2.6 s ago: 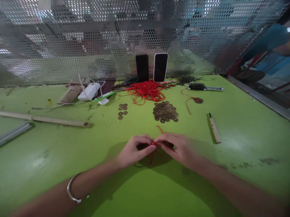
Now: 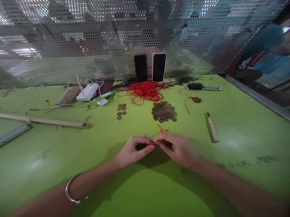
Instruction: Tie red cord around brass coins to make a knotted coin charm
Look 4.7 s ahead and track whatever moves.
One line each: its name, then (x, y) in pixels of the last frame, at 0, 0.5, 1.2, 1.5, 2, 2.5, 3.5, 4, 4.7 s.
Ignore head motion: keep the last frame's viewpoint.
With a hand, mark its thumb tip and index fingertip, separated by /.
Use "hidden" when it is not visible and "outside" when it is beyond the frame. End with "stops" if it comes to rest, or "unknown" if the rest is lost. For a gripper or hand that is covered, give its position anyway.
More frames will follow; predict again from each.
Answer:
red cord and brass coin charm: (153, 144) (153, 144) (153, 144) (154, 144) (152, 142) (150, 138) (153, 140) (147, 135) (148, 135)
left hand: (155, 147)/(156, 152) (155, 146)/(156, 150) (156, 147)/(156, 151) (156, 148)/(156, 153) (154, 145)/(153, 149) (152, 141)/(155, 142) (153, 142)/(153, 150) (151, 137)/(152, 137) (151, 137)/(153, 136)
right hand: (158, 143)/(155, 143) (158, 143)/(155, 143) (158, 143)/(156, 142) (157, 142)/(156, 142) (157, 144)/(158, 138) (158, 149)/(159, 151) (153, 134)/(154, 137) (151, 143)/(154, 150) (152, 135)/(148, 133)

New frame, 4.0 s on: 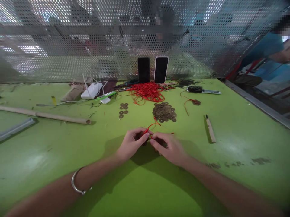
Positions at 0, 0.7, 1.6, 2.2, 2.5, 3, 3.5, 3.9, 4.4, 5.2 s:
red cord and brass coin charm: (148, 133) (148, 133) (155, 134) (150, 138) (149, 137) (153, 140) (157, 139) (157, 142) (154, 143) (148, 138)
left hand: (151, 134)/(152, 135) (151, 135)/(153, 134) (147, 132)/(144, 131) (153, 140)/(150, 138) (150, 138)/(147, 139) (150, 144)/(149, 146) (152, 147)/(154, 145) (155, 148)/(153, 149) (155, 148)/(154, 152) (150, 141)/(150, 140)
right hand: (151, 141)/(154, 147) (153, 132)/(149, 131) (155, 134)/(155, 134) (152, 138)/(152, 138) (152, 140)/(152, 138) (148, 150)/(154, 144) (155, 142)/(159, 145) (155, 144)/(157, 146) (154, 143)/(156, 145) (153, 152)/(148, 155)

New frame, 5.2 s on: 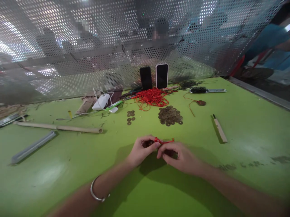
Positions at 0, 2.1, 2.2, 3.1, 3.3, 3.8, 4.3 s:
red cord and brass coin charm: (158, 142) (159, 140) (157, 139) (154, 135) (155, 136) (158, 140) (159, 142)
left hand: (160, 144)/(160, 144) (162, 142)/(162, 142) (160, 140)/(161, 141) (156, 137)/(158, 136) (156, 137)/(158, 135) (158, 140)/(163, 137) (162, 144)/(165, 143)

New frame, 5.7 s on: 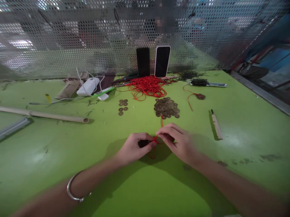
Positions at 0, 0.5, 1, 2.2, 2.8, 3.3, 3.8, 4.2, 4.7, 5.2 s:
right hand: (161, 136)/(157, 135) (160, 136)/(155, 135) (159, 138)/(155, 137) (158, 138)/(155, 137) (158, 138)/(154, 136) (160, 135)/(156, 131) (159, 137)/(158, 136) (162, 133)/(158, 128) (159, 136)/(158, 136) (159, 135)/(158, 133)

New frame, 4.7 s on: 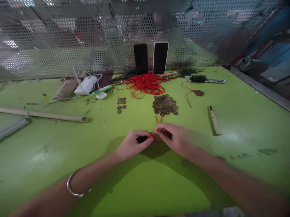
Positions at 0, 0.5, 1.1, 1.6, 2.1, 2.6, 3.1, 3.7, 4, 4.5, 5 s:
red cord and brass coin charm: (153, 136) (152, 137) (146, 129) (144, 126) (143, 125) (142, 124) (142, 124) (152, 134) (151, 133) stops
left hand: (155, 139)/(155, 145) (154, 141)/(156, 143) (149, 130)/(152, 128) (146, 127)/(149, 125) (146, 127)/(148, 125) (145, 126)/(147, 128) (144, 125)/(148, 124) (155, 139)/(159, 139) (153, 137)/(156, 138) (152, 134)/(152, 132) (151, 132)/(150, 130)
right hand: (157, 133)/(156, 133) (158, 132)/(157, 131) (155, 139)/(159, 144) (159, 139)/(165, 145) (160, 141)/(167, 146) (161, 143)/(169, 147) (159, 142)/(169, 147) (155, 133)/(152, 133) (154, 134)/(153, 135) (156, 130)/(155, 131) (157, 131)/(155, 132)

